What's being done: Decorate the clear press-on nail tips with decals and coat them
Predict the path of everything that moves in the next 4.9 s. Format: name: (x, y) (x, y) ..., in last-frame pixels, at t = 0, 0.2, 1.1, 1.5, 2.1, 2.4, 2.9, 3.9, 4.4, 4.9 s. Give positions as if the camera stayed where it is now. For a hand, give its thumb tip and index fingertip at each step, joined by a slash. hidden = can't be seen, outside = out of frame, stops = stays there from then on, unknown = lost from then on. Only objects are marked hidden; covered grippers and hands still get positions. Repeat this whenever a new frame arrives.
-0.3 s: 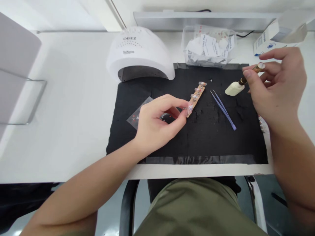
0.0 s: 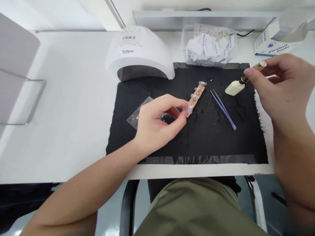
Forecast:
gold gel polish brush cap: (253, 71) (253, 72) (255, 74) (254, 74) (253, 77) (255, 74) (253, 76) (252, 77) (261, 74) (258, 80)
right hand: (245, 74)/(254, 70) (245, 76)/(249, 71) (241, 79)/(256, 67) (250, 75)/(250, 66) (242, 81)/(251, 53) (247, 81)/(262, 44) (250, 79)/(251, 58) (249, 80)/(249, 63) (255, 76)/(258, 57) unknown

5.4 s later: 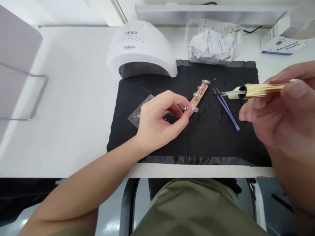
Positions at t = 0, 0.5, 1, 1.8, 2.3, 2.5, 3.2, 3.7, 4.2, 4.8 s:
gold gel polish brush cap: (266, 90) (243, 98) (241, 100) (232, 105) (230, 106) (230, 105) (229, 105) (229, 105) (233, 102) (230, 105)
right hand: (267, 85)/(274, 86) (237, 101)/(240, 93) (237, 102)/(240, 94) (232, 108)/(231, 100) (231, 107)/(230, 101) (230, 107)/(229, 101) (229, 105)/(228, 102) (229, 105)/(229, 101) (231, 99)/(231, 98) (228, 105)/(228, 99)

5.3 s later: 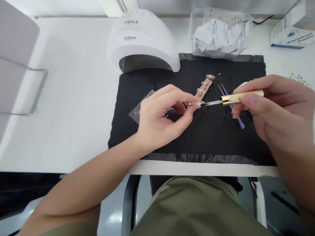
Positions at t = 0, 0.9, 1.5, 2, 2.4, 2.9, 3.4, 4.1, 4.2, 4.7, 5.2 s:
gold gel polish brush cap: (240, 98) (247, 99) (239, 98) (242, 94) (245, 99) (239, 98) (247, 93) (248, 96) (247, 95) (241, 102) (238, 102)
right hand: (237, 98)/(238, 94) (244, 102)/(250, 88) (236, 102)/(240, 90) (238, 96)/(242, 89) (242, 100)/(246, 87) (237, 98)/(238, 91) (242, 93)/(243, 88) (244, 95)/(245, 85) (244, 94)/(245, 84) (238, 107)/(244, 90) (236, 105)/(240, 90)

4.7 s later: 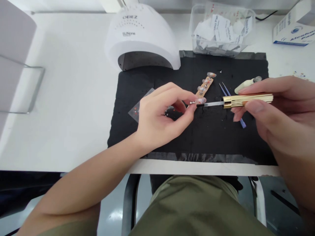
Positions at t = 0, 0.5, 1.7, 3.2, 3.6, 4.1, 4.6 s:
gold gel polish brush cap: (246, 100) (242, 100) hidden hidden (243, 98) (247, 92) (246, 100)

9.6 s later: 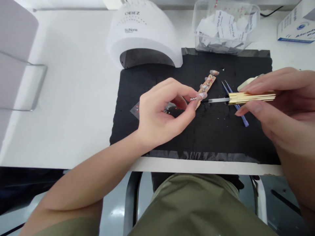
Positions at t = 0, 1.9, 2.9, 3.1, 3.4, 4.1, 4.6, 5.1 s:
gold gel polish brush cap: hidden (250, 96) (239, 98) (244, 99) (242, 96) (244, 92) (251, 98) (246, 96)

